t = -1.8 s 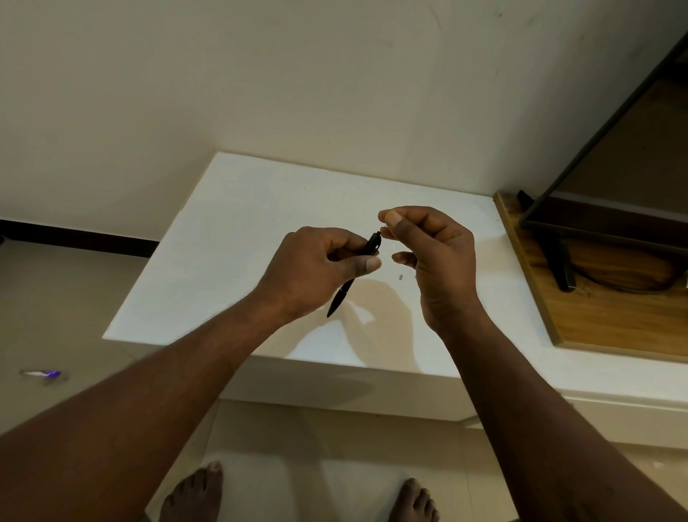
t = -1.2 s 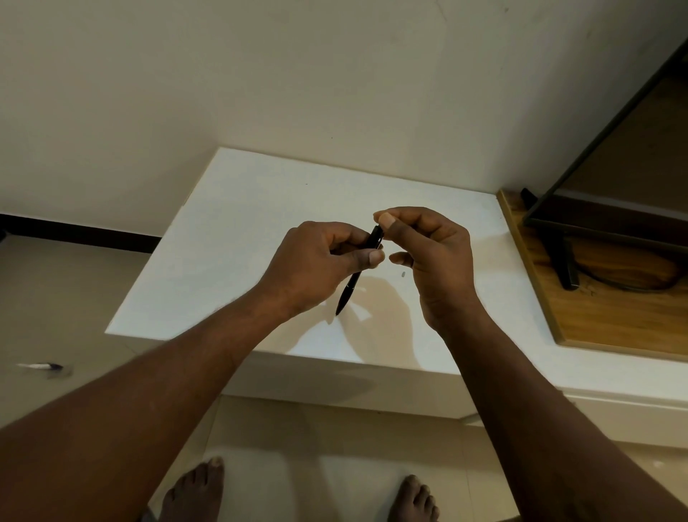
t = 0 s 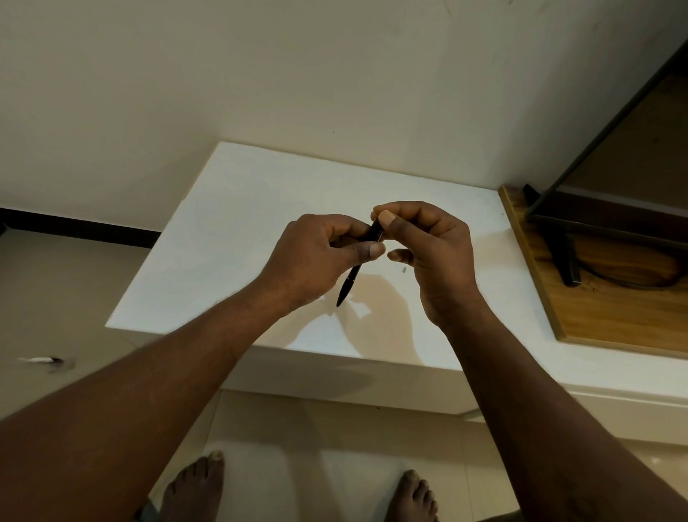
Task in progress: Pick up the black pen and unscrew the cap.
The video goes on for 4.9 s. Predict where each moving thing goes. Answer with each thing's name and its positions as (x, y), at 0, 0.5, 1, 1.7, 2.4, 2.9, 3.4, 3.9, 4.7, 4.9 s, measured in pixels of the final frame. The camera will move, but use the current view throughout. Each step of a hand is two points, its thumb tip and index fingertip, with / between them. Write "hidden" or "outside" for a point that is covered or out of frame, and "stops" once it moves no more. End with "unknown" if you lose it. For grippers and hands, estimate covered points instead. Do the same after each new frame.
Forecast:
black pen: (359, 259) (356, 257) (359, 253) (368, 242) (368, 245) (367, 248) (367, 247) (366, 250) (348, 240) (349, 242)
left hand: (378, 246)/(379, 236) (377, 243)/(378, 233) (378, 244)/(378, 233) (371, 244)/(375, 233) (374, 246)/(375, 237) (374, 248)/(371, 239) (374, 247)/(371, 239) (375, 244)/(370, 237) (352, 230)/(360, 228) (354, 232)/(359, 229)
right hand: (389, 217)/(381, 213) (383, 223)/(376, 212) (388, 217)/(382, 210) (387, 218)/(392, 195) (390, 218)/(395, 198) (388, 217)/(396, 198) (383, 220)/(392, 193) (380, 223)/(386, 200) (417, 247)/(416, 249) (408, 264)/(411, 260)

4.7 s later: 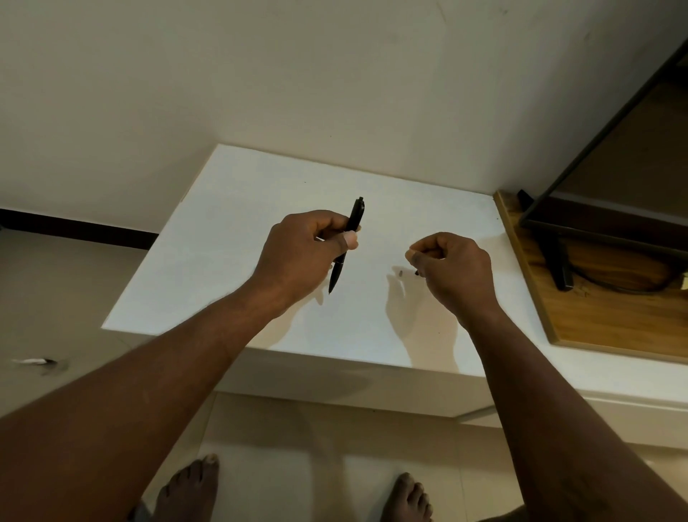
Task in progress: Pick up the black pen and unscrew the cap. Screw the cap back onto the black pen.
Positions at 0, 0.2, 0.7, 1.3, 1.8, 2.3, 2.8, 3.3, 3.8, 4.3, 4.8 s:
tiny gray eraser plug: (400, 272) hidden hidden hidden (393, 241) (400, 224) (392, 236) (393, 235) (390, 235) hidden hidden
left hand: (350, 234)/(358, 232) (352, 236)/(357, 232) (355, 237)/(359, 232) (358, 240)/(359, 234) (360, 244)/(358, 238) (362, 252)/(357, 244) (365, 260)/(358, 248) stops
right hand: (414, 251)/(413, 252) (405, 267)/(407, 264) (405, 273)/(400, 272) (411, 266)/(408, 268) (400, 243)/(395, 238) (409, 226)/(405, 226) (403, 234)/(399, 229) (402, 233)/(398, 230) stops

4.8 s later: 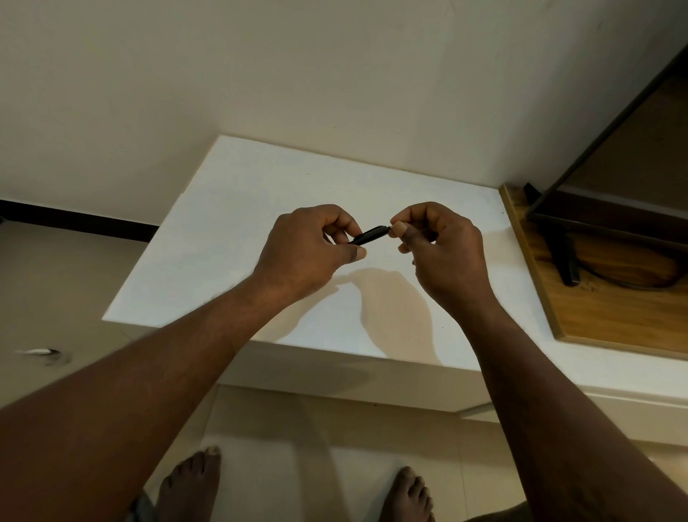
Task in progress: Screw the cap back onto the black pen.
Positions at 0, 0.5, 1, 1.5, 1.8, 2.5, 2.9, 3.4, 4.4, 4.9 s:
black pen: (350, 243) (350, 243) (350, 243) (351, 245) (354, 248) (355, 247) (352, 245) (355, 246) (361, 248) (364, 247)
left hand: (363, 250)/(355, 237) (362, 251)/(355, 237) (362, 250)/(356, 237) (363, 253)/(356, 239) (366, 255)/(358, 242) (368, 254)/(362, 239) (364, 252)/(358, 237) (367, 254)/(361, 240) (374, 252)/(365, 242) (371, 243)/(367, 246)
right hand: (402, 226)/(396, 224) (402, 225)/(396, 226) (401, 226)/(395, 232) (398, 225)/(396, 236) (400, 224)/(400, 242) (415, 204)/(404, 245) (411, 227)/(402, 231) (409, 227)/(402, 235) (411, 212)/(408, 249) (439, 241)/(442, 253)

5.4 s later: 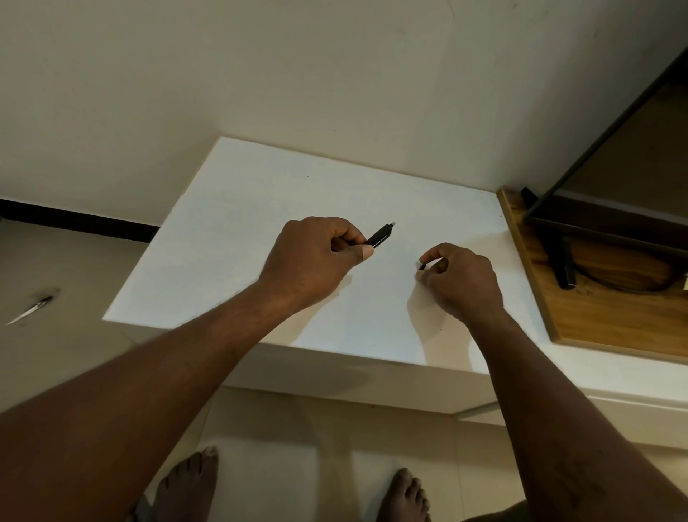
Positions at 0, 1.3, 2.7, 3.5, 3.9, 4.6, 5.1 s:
small black pen cap: (423, 266) (397, 231) (393, 235) (393, 235) (394, 232) stops
right hand: (427, 269)/(421, 264) (409, 222)/(400, 227) (402, 229)/(398, 234) (400, 230)/(395, 236) (403, 226)/(396, 232) stops

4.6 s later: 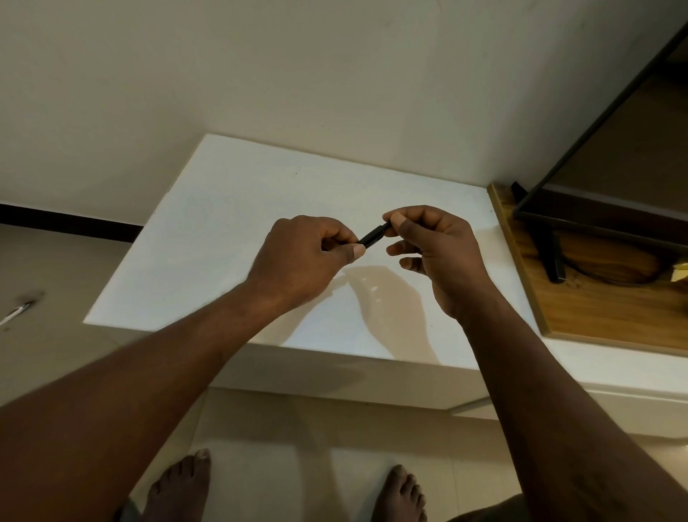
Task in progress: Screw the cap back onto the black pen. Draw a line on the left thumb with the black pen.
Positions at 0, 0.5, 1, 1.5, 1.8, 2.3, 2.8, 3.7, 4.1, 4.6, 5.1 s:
black pen: (356, 246) (356, 246) (357, 248) (362, 236) (385, 238) (429, 236) (431, 247) (435, 248) stops
small black pen cap: (389, 224) (389, 226) (393, 215) (398, 204) (433, 196) (463, 192) (474, 209) (481, 212) stops
left hand: (358, 245)/(355, 249) (361, 244)/(358, 247) (361, 247)/(356, 250) (366, 239)/(358, 253) (383, 255)/(367, 274) (386, 284)/(377, 288) (388, 300)/(388, 300) (387, 304)/(383, 306) (386, 303)/(385, 304) (386, 300)/(385, 301) (387, 294)/(386, 293)
right hand: (399, 218)/(388, 220) (396, 219)/(388, 223) (386, 215)/(391, 232) (388, 208)/(376, 221) (422, 195)/(401, 211) (463, 192)/(436, 197) (473, 202)/(450, 232) (473, 203)/(460, 235) stops

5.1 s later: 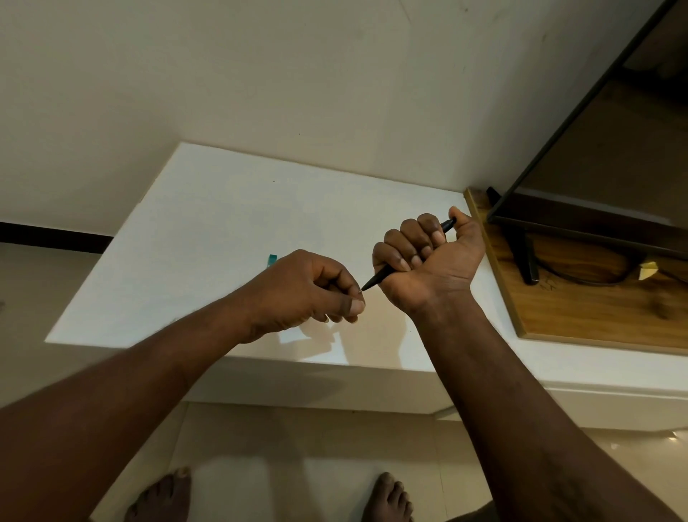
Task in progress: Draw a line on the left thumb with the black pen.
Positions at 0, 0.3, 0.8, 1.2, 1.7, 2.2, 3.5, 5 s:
black pen: (409, 255) (408, 253) (410, 250) (412, 251) (412, 251) (411, 250) (393, 243) (395, 243)
left hand: (358, 304)/(358, 303) (353, 304)/(356, 305) (351, 270)/(354, 293) (352, 272)/(357, 292) (348, 277)/(358, 295) (351, 280)/(360, 297) (357, 306)/(363, 298) (359, 303)/(362, 298)
right hand: (443, 209)/(432, 243) (445, 204)/(432, 242) (449, 202)/(435, 239) (449, 204)/(436, 239) (449, 200)/(437, 239) (450, 198)/(435, 239) (409, 176)/(404, 240) (416, 176)/(410, 239)

